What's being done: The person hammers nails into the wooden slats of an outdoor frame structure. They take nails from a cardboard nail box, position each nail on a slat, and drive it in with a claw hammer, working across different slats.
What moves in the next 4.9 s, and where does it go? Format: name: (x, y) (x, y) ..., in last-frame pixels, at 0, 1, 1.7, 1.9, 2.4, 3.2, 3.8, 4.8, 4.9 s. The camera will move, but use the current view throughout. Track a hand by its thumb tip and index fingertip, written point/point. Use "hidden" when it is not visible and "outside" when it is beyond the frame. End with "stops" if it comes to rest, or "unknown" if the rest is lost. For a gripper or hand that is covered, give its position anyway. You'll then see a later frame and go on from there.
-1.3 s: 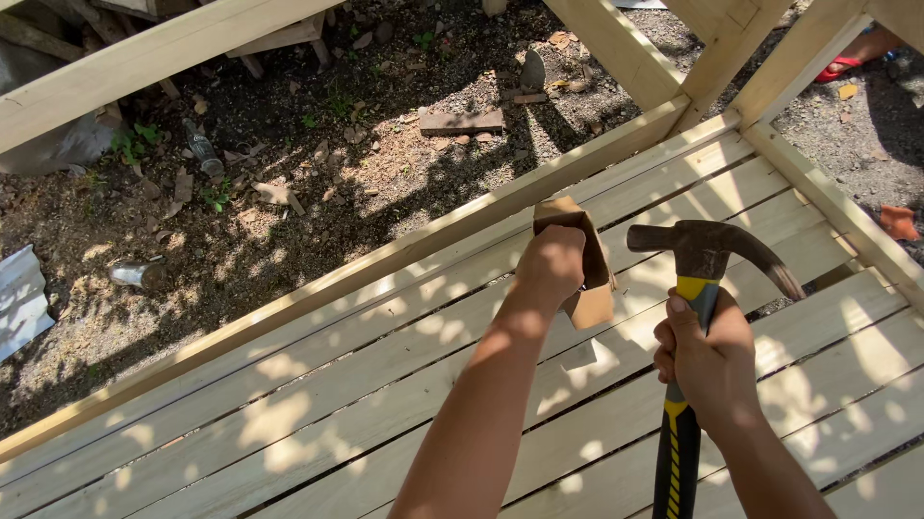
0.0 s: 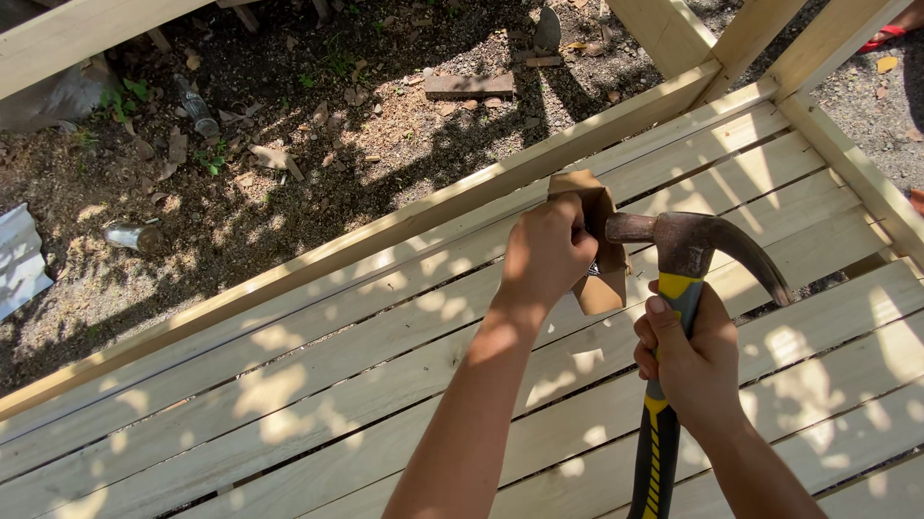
claw hammer with black and yellow handle: (674, 314) (548, 363) (538, 364) (538, 363) (544, 365) (543, 361) (541, 361) (561, 418) (560, 421)
left hand: (582, 233)/(576, 225) (462, 415)/(458, 395) (470, 415)/(478, 383) (460, 410)/(455, 399) (461, 413)/(458, 411) (461, 409)/(461, 411) (471, 413)/(461, 399) stops
right hand: (653, 297)/(650, 293) (533, 380)/(541, 358) (528, 380)/(539, 364) (528, 379)/(540, 361) (532, 378)/(542, 352) (531, 374)/(547, 356) (530, 375)/(544, 356) (545, 431)/(564, 428) (544, 436)/(558, 425)

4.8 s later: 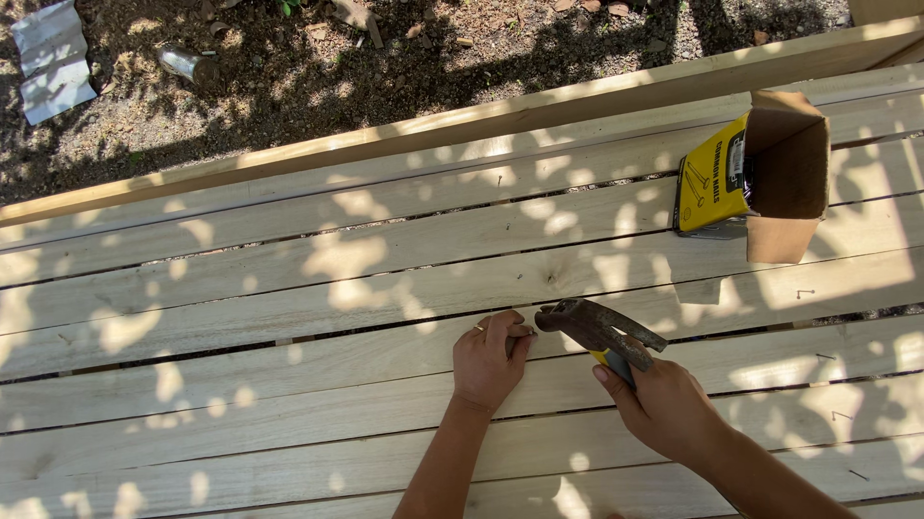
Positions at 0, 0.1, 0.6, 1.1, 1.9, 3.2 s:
claw hammer with black and yellow handle: (621, 363) (620, 366) (634, 394) (634, 374) (628, 400) (794, 301)
left hand: (530, 334)/(517, 321) (530, 336)/(516, 321) (512, 347)/(502, 318) (525, 342)/(508, 308) (511, 352)/(500, 311) (666, 246)/(700, 211)
right hand: (602, 372)/(618, 374) (602, 375)/(614, 369) (598, 400)/(609, 389) (603, 378)/(609, 365) (605, 413)/(597, 387) (763, 280)/(765, 291)

